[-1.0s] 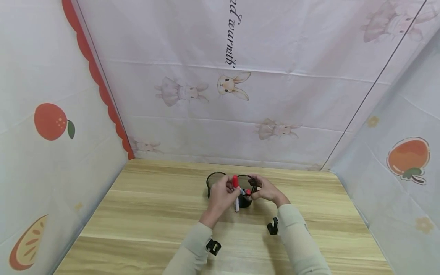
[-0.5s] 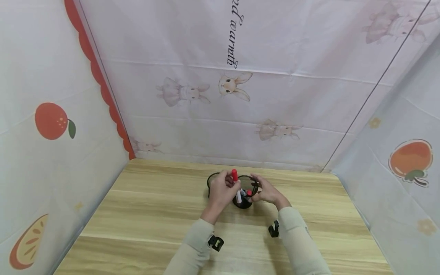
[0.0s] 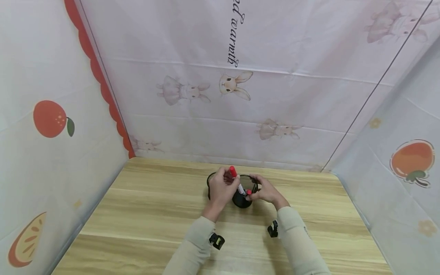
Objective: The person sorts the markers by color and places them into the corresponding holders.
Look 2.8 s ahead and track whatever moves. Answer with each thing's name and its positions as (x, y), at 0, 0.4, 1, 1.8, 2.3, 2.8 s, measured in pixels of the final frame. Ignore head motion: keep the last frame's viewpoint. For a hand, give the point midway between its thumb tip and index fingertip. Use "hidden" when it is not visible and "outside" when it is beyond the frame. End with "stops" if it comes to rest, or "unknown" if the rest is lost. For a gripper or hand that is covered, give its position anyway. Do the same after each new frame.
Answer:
white marker with red cap: (237, 181) (238, 182) (239, 184) (240, 187) (240, 189) (243, 191)
left hand: (232, 175) (233, 175) (235, 179) (237, 184) (237, 187) (238, 189)

